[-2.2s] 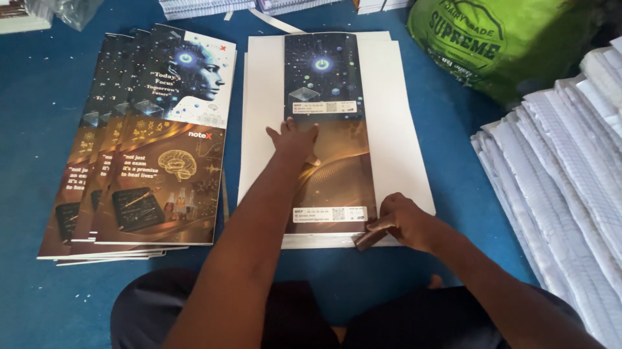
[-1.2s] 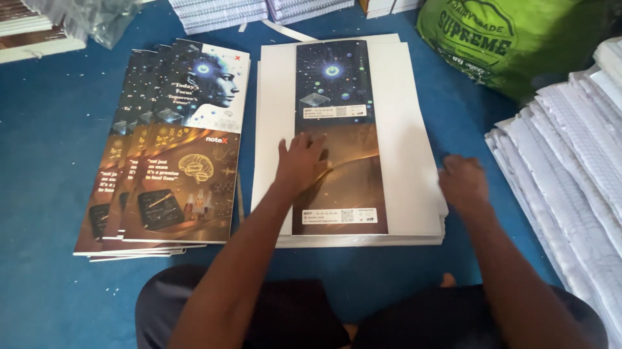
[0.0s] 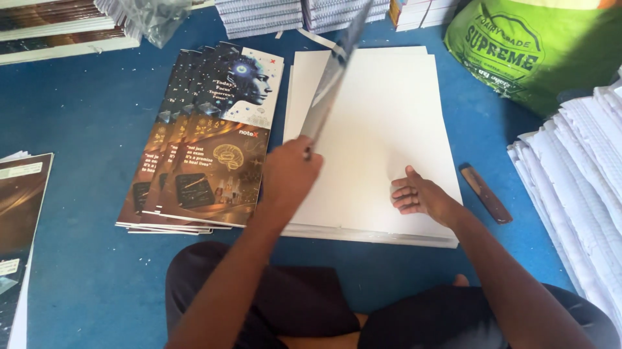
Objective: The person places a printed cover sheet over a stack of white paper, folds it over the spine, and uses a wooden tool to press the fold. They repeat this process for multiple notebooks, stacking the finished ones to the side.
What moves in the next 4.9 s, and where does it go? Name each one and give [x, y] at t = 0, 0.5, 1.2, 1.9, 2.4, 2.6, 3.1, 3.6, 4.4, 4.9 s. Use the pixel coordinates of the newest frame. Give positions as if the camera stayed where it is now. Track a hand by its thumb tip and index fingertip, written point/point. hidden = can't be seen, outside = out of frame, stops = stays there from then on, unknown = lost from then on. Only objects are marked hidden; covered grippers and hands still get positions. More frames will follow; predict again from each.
printed notebook cover sheet: [332, 87] [246, 126] [232, 132] stops
printed notebook cover sheet: [367, 141] [367, 141] [367, 141] [371, 141] [373, 138] [373, 138] [372, 138] [372, 136] [400, 143] [398, 146]
left hand: [317, 154]/[312, 142] [192, 155]/[193, 142] [229, 172]/[223, 171] [289, 181]/[285, 180] [290, 186]/[287, 179] [290, 186]/[286, 180] [290, 183]/[282, 177] [287, 179]/[280, 177] [319, 166]/[315, 153] [333, 169]/[328, 157]
right hand: [410, 167]/[393, 188] [412, 168]/[395, 187] [439, 187]/[471, 173] [448, 185]/[471, 183] [459, 184]/[468, 179] [453, 184]/[466, 180] [452, 187]/[466, 182] [455, 168]/[462, 161] [474, 154]/[471, 139] [402, 174]/[403, 146]

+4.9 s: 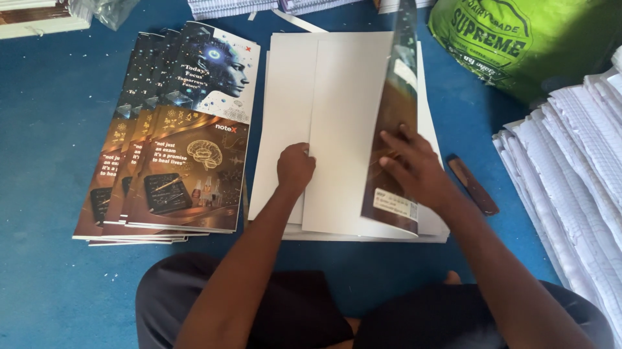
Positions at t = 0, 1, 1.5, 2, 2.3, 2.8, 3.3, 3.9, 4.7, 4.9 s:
printed notebook cover sheet: [379, 134] [363, 122] [364, 130] [361, 130] [361, 132] [362, 133] [363, 132] [364, 133] stops
left hand: [313, 159]/[307, 146] [331, 149]/[320, 161] [332, 154]/[314, 144] [326, 154]/[309, 146] [323, 152]/[309, 146] [319, 154]/[311, 147] [322, 154]/[312, 148] [330, 156]/[313, 146] [321, 153]/[318, 136] [329, 154]/[331, 144]
right hand: [384, 163]/[385, 135] [360, 151]/[364, 129] [375, 128]/[395, 101] [369, 132]/[389, 101] [367, 133]/[388, 102] [366, 136]/[387, 104] [368, 135]/[388, 104] [372, 135]/[393, 105] [366, 139]/[387, 107] [366, 142]/[386, 112]

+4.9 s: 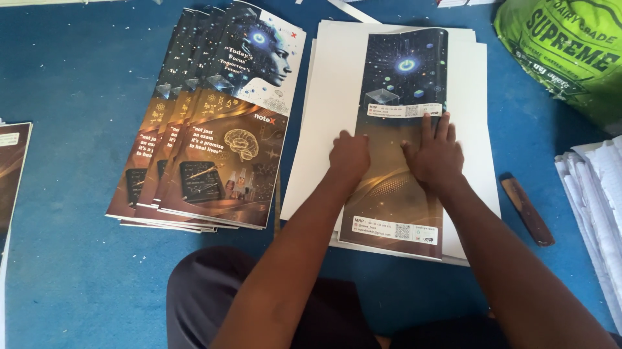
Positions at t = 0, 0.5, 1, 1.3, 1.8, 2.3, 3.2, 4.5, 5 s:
brown wooden creasing tool: [527, 210] [527, 210] [525, 212] [524, 212] [519, 204] [440, 142] [438, 113] [451, 57] [441, 85]
printed notebook cover sheet: [399, 138] [400, 137] [397, 135] [395, 133] [394, 133] [393, 135] [394, 143] [395, 161] [391, 155]
left hand: [363, 152]/[365, 141] [386, 180]/[380, 141] [384, 180]/[384, 137] [382, 178]/[383, 139] [381, 179]/[383, 135] [382, 179]/[382, 136] [384, 186]/[386, 143] [386, 206]/[386, 159] [384, 196]/[385, 149]
right hand: [404, 143]/[429, 114] [400, 148]/[422, 123] [445, 149]/[454, 132] [498, 187]/[516, 184] [507, 204]/[520, 197] [440, 155]/[426, 134] [446, 125]/[435, 108] [450, 70]/[457, 50] [445, 98]/[442, 79]

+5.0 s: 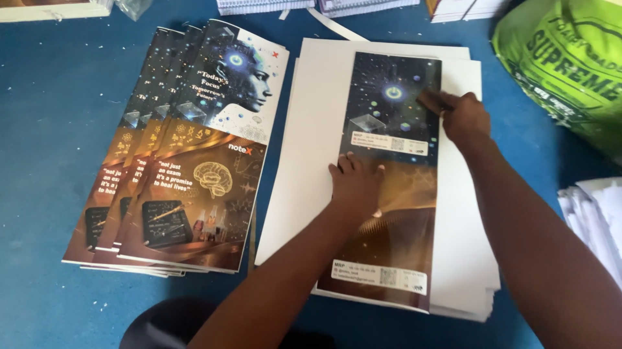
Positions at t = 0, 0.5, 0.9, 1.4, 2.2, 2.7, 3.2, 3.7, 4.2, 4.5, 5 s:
brown wooden creasing tool: [437, 104] [430, 149] [430, 176] [429, 203] [427, 251] [444, 233] [436, 247] [444, 261] [511, 220] [513, 222] [517, 227]
printed notebook cover sheet: [387, 172] [388, 156] [390, 154] [390, 150] [386, 147] [384, 144] [381, 139] [380, 139] [376, 148] stops
left hand: [379, 214]/[380, 165] [381, 199]/[383, 152] [382, 197]/[384, 149] [380, 191]/[382, 144] [375, 189]/[378, 142] [374, 185]/[377, 139] [372, 182]/[374, 134] [371, 181]/[372, 136] [365, 189]/[367, 144] [364, 191]/[366, 145] [389, 203]/[368, 170]
right hand: [444, 112]/[441, 92] [441, 153]/[428, 133] [438, 180]/[429, 161] [439, 205]/[426, 186] [434, 247]/[415, 230] [445, 237]/[439, 214] [439, 245]/[426, 227] [443, 259]/[427, 245] [516, 218]/[522, 197] [486, 200]/[497, 193] [427, 189]/[416, 197]

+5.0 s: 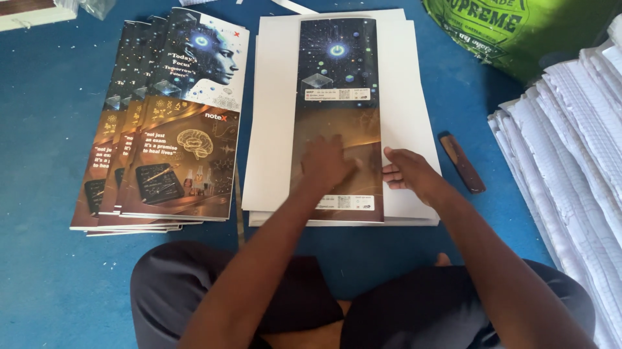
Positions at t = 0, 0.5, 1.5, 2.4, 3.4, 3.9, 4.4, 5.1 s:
printed notebook cover sheet: [338, 117] [325, 108] [229, 90] [197, 108] stops
printed notebook cover sheet: [275, 115] [275, 115] [275, 115] [275, 115] [339, 114] stops
left hand: [359, 167]/[337, 141] [364, 162]/[347, 126] [188, 111]/[182, 102] [187, 156]/[161, 150] [267, 173]/[251, 164] [267, 174]/[254, 167] [258, 163]/[262, 172] [262, 162]/[260, 183]
right hand: [389, 147]/[383, 158] [400, 135]/[383, 150] [404, 133]/[387, 151] [411, 161]/[445, 151] [413, 157]/[441, 146] [423, 155]/[446, 143] [428, 148]/[447, 145] [432, 144]/[435, 144]

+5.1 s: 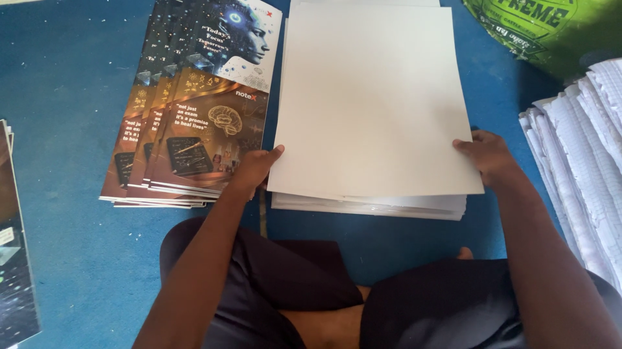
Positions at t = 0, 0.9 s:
printed notebook cover sheet: [370, 99] [401, 101]
left hand: [281, 149]/[277, 169] [309, 135]/[307, 119]
right hand: [455, 141]/[457, 141] [490, 127]/[488, 111]

